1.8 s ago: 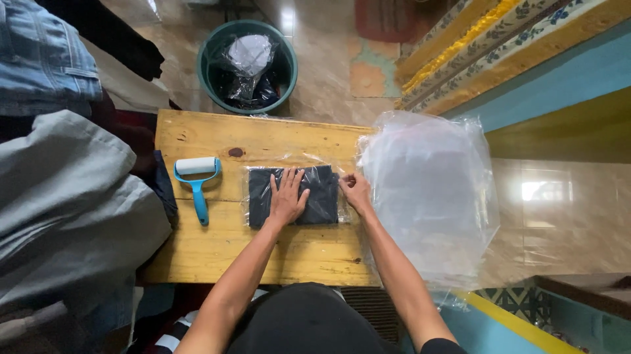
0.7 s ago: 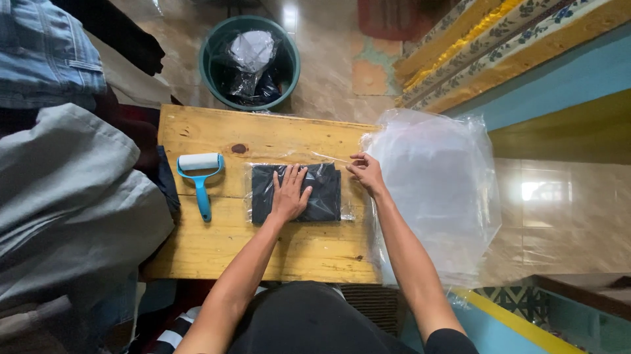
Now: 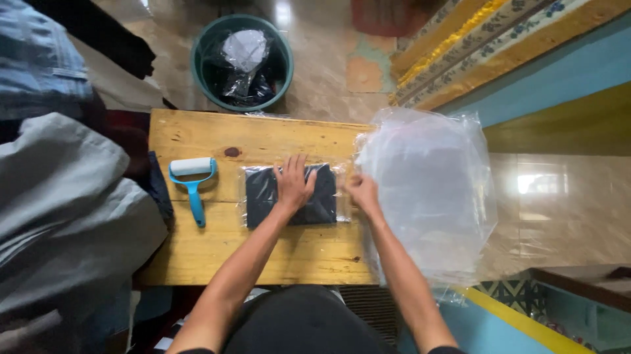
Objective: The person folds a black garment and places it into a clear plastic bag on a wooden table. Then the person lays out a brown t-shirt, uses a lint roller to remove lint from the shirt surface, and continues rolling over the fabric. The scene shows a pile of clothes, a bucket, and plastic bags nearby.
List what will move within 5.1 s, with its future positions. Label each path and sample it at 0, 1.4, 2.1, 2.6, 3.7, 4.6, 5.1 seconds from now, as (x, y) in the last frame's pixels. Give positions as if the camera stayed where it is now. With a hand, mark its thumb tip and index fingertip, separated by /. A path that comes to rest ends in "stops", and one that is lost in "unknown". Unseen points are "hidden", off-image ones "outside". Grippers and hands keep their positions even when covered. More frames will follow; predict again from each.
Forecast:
left hand: (315, 172)/(305, 155) (269, 198)/(257, 176) (243, 217)/(237, 212) (240, 217)/(242, 216) (237, 221)/(238, 218) (233, 226)/(236, 222) (235, 226)/(235, 226)
right hand: (344, 186)/(351, 178) (310, 190)/(324, 169) (255, 180)/(248, 174) (246, 176)/(240, 176) (246, 175)/(236, 173) (230, 187)/(233, 185) (221, 181)/(220, 173)

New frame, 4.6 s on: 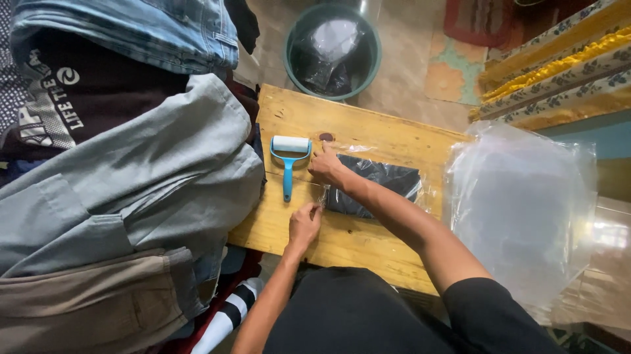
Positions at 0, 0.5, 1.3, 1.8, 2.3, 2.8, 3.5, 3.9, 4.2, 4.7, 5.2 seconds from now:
left hand: (320, 210)/(321, 206) (320, 211)/(317, 210) (365, 203)/(360, 180) (379, 181)/(371, 158) (372, 174)/(368, 154) (371, 173)/(366, 153) (375, 195)/(362, 170) (371, 195)/(360, 168) (355, 209)/(349, 184) (340, 206)/(321, 186) (333, 213)/(326, 210)
right hand: (314, 172)/(315, 171) (310, 165)/(310, 157) (401, 198)/(415, 179) (390, 185)/(404, 165) (393, 184)/(410, 165) (403, 179)/(413, 164) (383, 192)/(395, 172) (388, 191)/(403, 169) (400, 218)/(418, 198) (408, 224)/(431, 214) (430, 212)/(431, 212)

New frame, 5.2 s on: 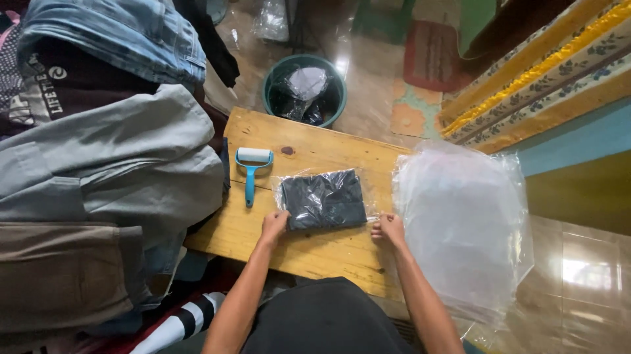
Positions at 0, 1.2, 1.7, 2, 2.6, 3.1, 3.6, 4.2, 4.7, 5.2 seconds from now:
black garment in clear plastic bag: (323, 201) (307, 81) (299, 94) stops
brown t-shirt with red sleeves: (79, 84) (79, 84) (79, 84) (79, 84) (79, 84) (79, 84) (54, 97) (84, 166) (141, 126) (222, 148)
left hand: (291, 215)/(287, 215) (326, 144)/(288, 125) (311, 177)/(298, 160) (303, 191)/(290, 176) (207, 181)/(184, 164) (27, 106)/outside (20, 100)/outside (20, 105)/outside (76, 150)/(45, 149) (161, 108)/(132, 99)
right hand: (380, 213)/(384, 215) (323, 141)/(354, 106) (314, 176)/(308, 162) (307, 188)/(300, 178) (229, 187)/(218, 178) (55, 100)/(34, 75) (6, 46)/outside (76, 102)/(71, 56) (123, 19)/(121, 46) (245, 145)/(241, 127)

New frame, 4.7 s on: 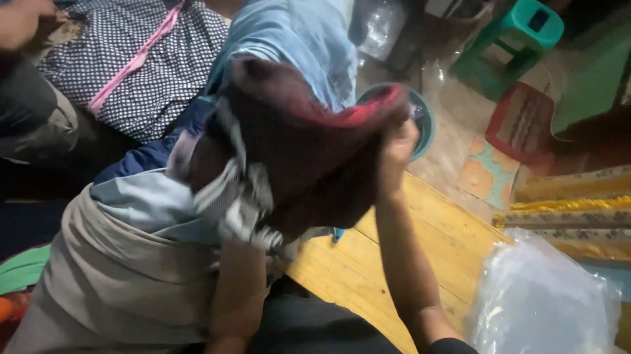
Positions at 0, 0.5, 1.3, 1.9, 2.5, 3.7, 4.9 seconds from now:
blue lint roller: (338, 234) (338, 234) (338, 234) (338, 234) (338, 234) hidden (383, 162)
brown t-shirt with red sleeves: (291, 157) (367, 209) (479, 294) (445, 291) (430, 334) (403, 281) (393, 273)
left hand: (241, 176)/(208, 160) (376, 192)/(343, 168) outside (489, 305)/(504, 293) (410, 325)/(434, 312) (399, 228)/(389, 195) (384, 173)/(370, 159)
right hand: (401, 111)/(368, 123) (431, 245)/(427, 222) (513, 338)/(511, 325) (529, 293)/(511, 281) outside (498, 271)/(512, 261) (426, 272)/(458, 264)

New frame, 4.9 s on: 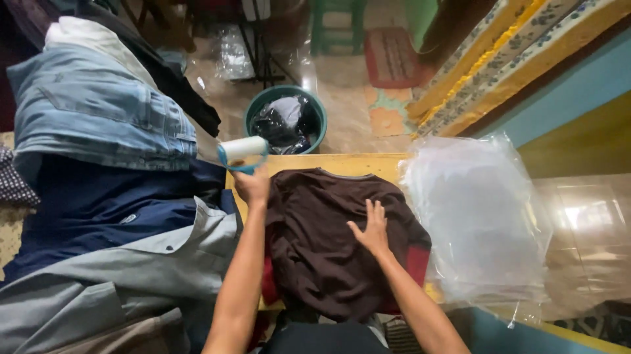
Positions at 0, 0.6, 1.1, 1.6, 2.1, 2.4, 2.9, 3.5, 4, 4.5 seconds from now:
blue lint roller: (244, 160) (265, 195) (311, 218) (284, 201) (270, 203) (265, 205) (288, 195) (235, 142) (288, 219) (296, 221)
brown t-shirt with red sleeves: (335, 241) (332, 235) (337, 226) (337, 233) (337, 237) (337, 240) (335, 241) (326, 198) (327, 212) (327, 208)
left hand: (259, 168)/(240, 164) (273, 200)/(261, 203) (312, 230)/(302, 212) (282, 212)/(280, 212) (263, 215)/(256, 210) (265, 215)/(252, 219) (277, 205)/(272, 195) (231, 164)/(229, 159) (283, 228)/(283, 231) (283, 235)/(282, 233)
right hand: (349, 223)/(368, 199) (353, 219)/(379, 189) (370, 233)/(381, 211) (374, 207)/(383, 188) (374, 196)/(379, 192) (389, 192)/(395, 185) (378, 199)/(390, 205) (393, 161)/(405, 152) (364, 230)/(377, 219) (372, 221)/(378, 221)

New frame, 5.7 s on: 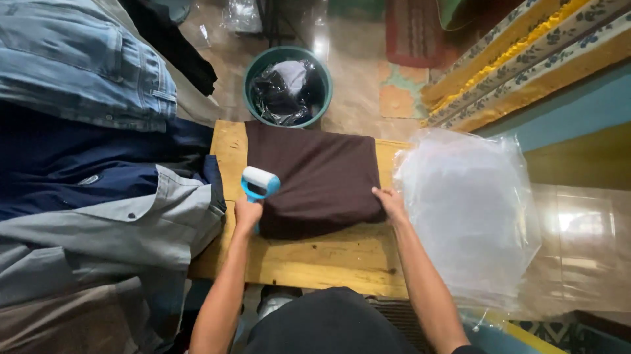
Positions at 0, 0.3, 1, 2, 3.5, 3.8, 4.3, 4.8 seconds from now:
blue lint roller: (258, 186) (258, 204) (267, 191) (265, 221) (269, 193) (263, 194) (265, 211) (258, 191)
brown t-shirt with red sleeves: (314, 182) (314, 186) (310, 200) (312, 216) (316, 196) (315, 201) (318, 209) (319, 206)
left hand: (258, 200)/(258, 200) (253, 220)/(248, 211) (261, 203)/(258, 205) (259, 170)/(254, 155) (287, 213)/(260, 188) (277, 219)/(255, 187) (269, 227)/(260, 218) (258, 205)/(255, 199)
right hand: (367, 188)/(375, 189) (384, 209)/(384, 216) (353, 201)/(356, 201) (367, 165)/(368, 154) (356, 212)/(377, 199) (354, 217)/(379, 207) (348, 209)/(362, 188) (329, 187)/(339, 167)

